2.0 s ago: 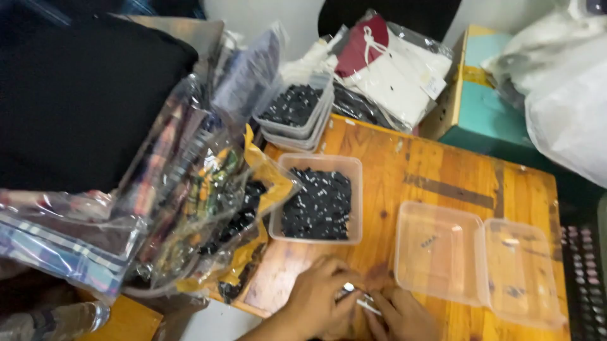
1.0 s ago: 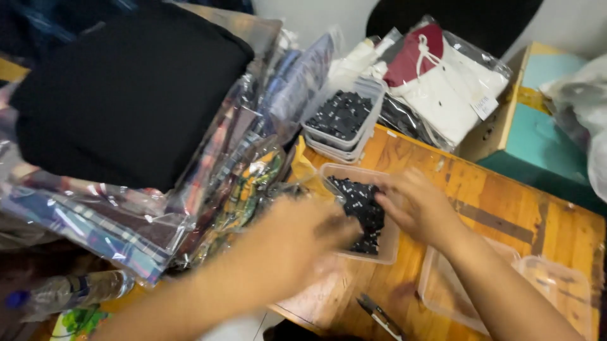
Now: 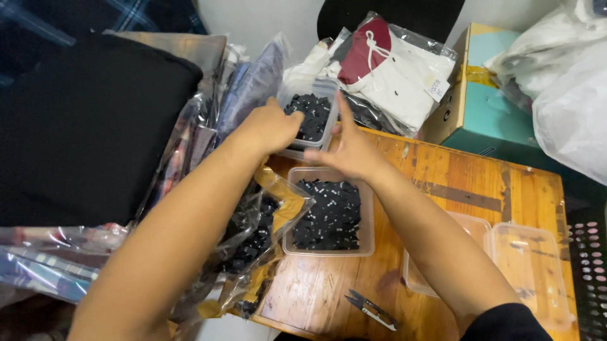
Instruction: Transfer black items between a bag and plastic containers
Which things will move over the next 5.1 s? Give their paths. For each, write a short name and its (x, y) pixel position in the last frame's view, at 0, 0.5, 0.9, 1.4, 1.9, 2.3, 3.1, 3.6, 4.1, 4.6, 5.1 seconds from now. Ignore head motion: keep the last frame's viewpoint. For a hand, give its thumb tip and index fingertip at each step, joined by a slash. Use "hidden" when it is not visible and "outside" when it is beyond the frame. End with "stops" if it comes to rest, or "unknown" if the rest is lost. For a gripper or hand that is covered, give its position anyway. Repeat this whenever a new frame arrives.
rectangular clear tub of black labels: (309, 113) (356, 111) (442, 117) (464, 137) (428, 156) (428, 156) (447, 144) (523, 131) (558, 172) stops
rectangular clear tub of black labels: hidden hidden hidden hidden hidden hidden (418, 167) (418, 167) (418, 167) (415, 160) (448, 150)
left hand: (300, 114)/(271, 105) (329, 113)/(300, 103) (396, 125)/(371, 122) (422, 152)/(398, 150) (378, 166)/(379, 157) (383, 166)/(382, 150) (388, 138)/(393, 129) (375, 170)/(366, 150) (370, 168)/(365, 164) (373, 163)/(371, 157) (393, 160)/(393, 149)
right hand: (296, 157)/(334, 94) (330, 122)/(358, 113) (424, 120)/(422, 119) (448, 166)/(443, 154) (436, 184)/(443, 190) (437, 185)/(443, 185) (458, 177)/(461, 160) (524, 171)/(530, 152) (568, 194)/(573, 184) (589, 184)/outside (475, 185)/(483, 159)

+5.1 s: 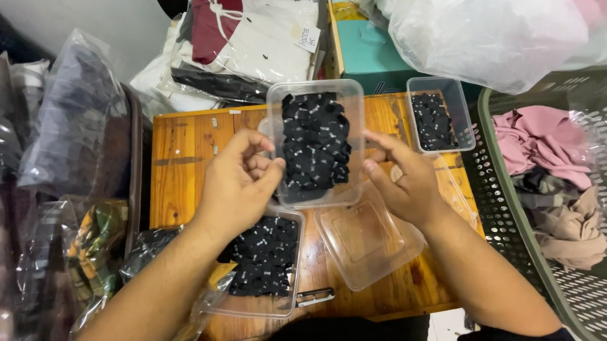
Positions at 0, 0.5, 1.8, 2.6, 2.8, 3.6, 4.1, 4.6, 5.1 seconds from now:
rectangular clear tub of black labels: (316, 143) (326, 138) (329, 136) (301, 100) (312, 101) (349, 99) (369, 121) (371, 120) (384, 122)
rectangular clear tub of black labels: hidden (294, 185) (294, 185) (294, 185) (294, 185) (294, 185) (294, 185) (282, 154) (280, 153)
left hand: (273, 166)/(268, 154) (287, 162)/(282, 151) (296, 163)/(291, 144) (275, 128)/(263, 117) (288, 132)/(276, 119) (316, 140)/(300, 121) (269, 162)/(251, 132) (254, 156)/(248, 141) (254, 155)/(248, 144)
right hand: (366, 161)/(363, 132) (365, 166)/(373, 129) (366, 190)/(357, 198) (378, 101)/(377, 111) (364, 144)/(355, 101) (378, 116)/(381, 92) (393, 133)/(409, 122) (397, 122)/(407, 119) (350, 144)/(356, 130)

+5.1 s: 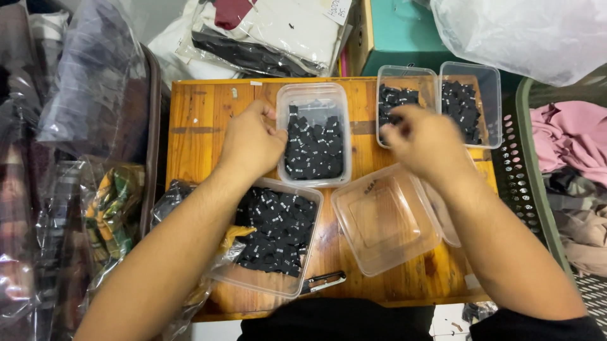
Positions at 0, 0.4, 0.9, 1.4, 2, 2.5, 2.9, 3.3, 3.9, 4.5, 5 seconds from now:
rectangular clear tub of black labels: (469, 105) (469, 105) (469, 105) (469, 105) (495, 97) (498, 107) (498, 105) (498, 102) (486, 122) stops
rectangular clear tub of black labels: (314, 134) (305, 131) (253, 126) (316, 101) (368, 103) (385, 105) (383, 102) (379, 104) (357, 121) stops
rectangular clear tub of black labels: hidden hidden hidden (269, 109) (269, 109) (269, 109) (269, 109) (269, 109) (274, 120) (226, 128) (271, 92)
left hand: (283, 134)/(276, 122) (279, 127)/(272, 115) (219, 114)/(217, 109) (275, 96)/(270, 86) (324, 103)/(316, 93) (342, 105)/(337, 101) (340, 110)/(333, 87) (341, 109)/(336, 92) (236, 113)/(239, 127) (210, 119)/(198, 131) (254, 97)/(242, 97)
right hand: (384, 130)/(390, 115) (325, 149)/(330, 113) (274, 146)/(285, 116) (372, 109)/(356, 82) (442, 131)/(460, 93) (451, 125)/(457, 106) (452, 120)/(459, 95) (447, 113)/(469, 86) (310, 126)/(321, 104) (247, 138)/(259, 117) (303, 99)/(305, 88)

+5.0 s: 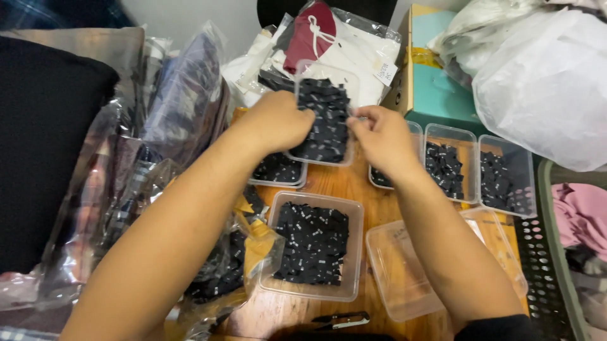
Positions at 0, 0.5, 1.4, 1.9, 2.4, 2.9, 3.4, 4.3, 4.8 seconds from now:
rectangular clear tub of black labels: (323, 114) (347, 139) (356, 142) stops
rectangular clear tub of black labels: (278, 168) (278, 168) (280, 142) (267, 137) (271, 127) (292, 106) (307, 106) (302, 117) (304, 134)
rectangular clear tub of black labels: hidden hidden hidden hidden (266, 171) (266, 154) (256, 130) (248, 131) (250, 131)
left hand: (313, 113)/(297, 114) (321, 140)/(316, 136) (247, 141)/(249, 131) (233, 136)/(234, 126) (230, 103)/(237, 125) (235, 119)/(249, 128) (229, 144)/(231, 126) (214, 146)/(217, 128) (215, 144)/(217, 128)
right hand: (350, 124)/(351, 116) (373, 152)/(372, 145) (304, 149)/(308, 128) (293, 148)/(301, 128) (302, 138)/(305, 116) (323, 125)/(333, 96) (335, 127)/(349, 98) (327, 134)/(337, 112) (331, 147)/(339, 117)

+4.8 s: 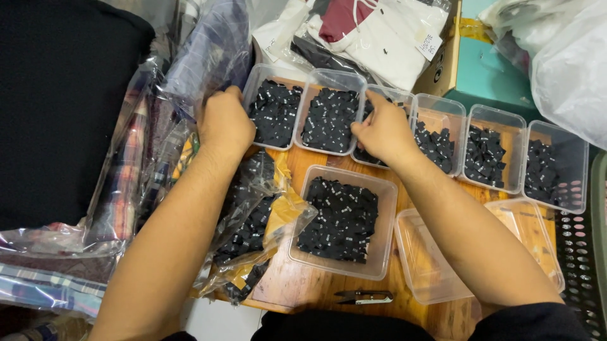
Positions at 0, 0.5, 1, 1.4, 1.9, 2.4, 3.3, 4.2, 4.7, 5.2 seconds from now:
rectangular clear tub of black labels: (554, 167) (554, 167) (554, 167) (554, 167) (554, 167) (549, 153) (561, 162) stops
rectangular clear tub of black labels: (274, 107) (268, 97) (268, 97) (268, 98) (270, 98) (270, 93) (276, 91) (274, 116) stops
left hand: (237, 119)/(240, 102) (279, 115)/(282, 105) (295, 139)/(301, 111) (309, 134)/(306, 104) (296, 117)/(287, 91) (296, 115)/(291, 111) (303, 114)/(304, 93) (199, 269)/(210, 251) (216, 247)/(182, 198) (239, 241)/(242, 223)
right hand: (358, 128)/(369, 96) (346, 124)/(342, 115) (347, 119)/(348, 115) (336, 179)/(334, 175) (448, 153)/(447, 125) (561, 164)/(576, 154) (540, 157)/(568, 138) (396, 212)/(396, 186) (337, 285)/(332, 261) (393, 273)/(394, 262)

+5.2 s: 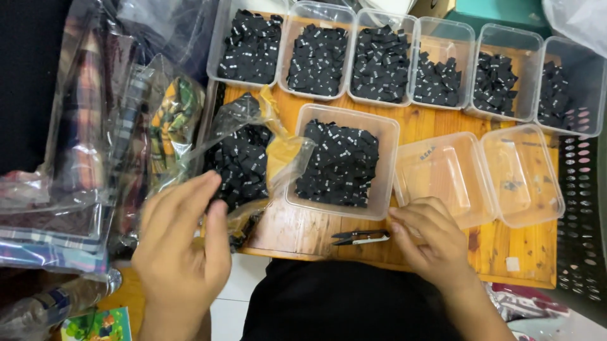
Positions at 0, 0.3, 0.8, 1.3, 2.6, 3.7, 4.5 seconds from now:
large square tub of black labels: (342, 162) (342, 162) (342, 162) (360, 162) (289, 150) (284, 126) (284, 126)
empty square clear tub: (444, 182) (444, 182) (444, 182) (444, 182) (444, 182) (386, 166) (374, 166)
empty rectangular clear tub: (522, 175) (522, 175) (522, 175) (522, 175) (522, 175) (466, 150) (442, 164)
clear bag with yellow tape and black labels: (247, 163) (247, 163) (247, 163) (265, 174) hidden (175, 125) (311, 180)
left hand: (215, 202)/(216, 182) (246, 219)/(231, 186) (236, 231)/(187, 202) (235, 234)/(224, 233) unknown
right hand: (391, 223)/(391, 211) (370, 213)/(361, 204) (319, 225)/(310, 213) (368, 218)/(360, 207) (277, 187)/(269, 181) (396, 197)/(418, 163) (355, 202)/(359, 188)

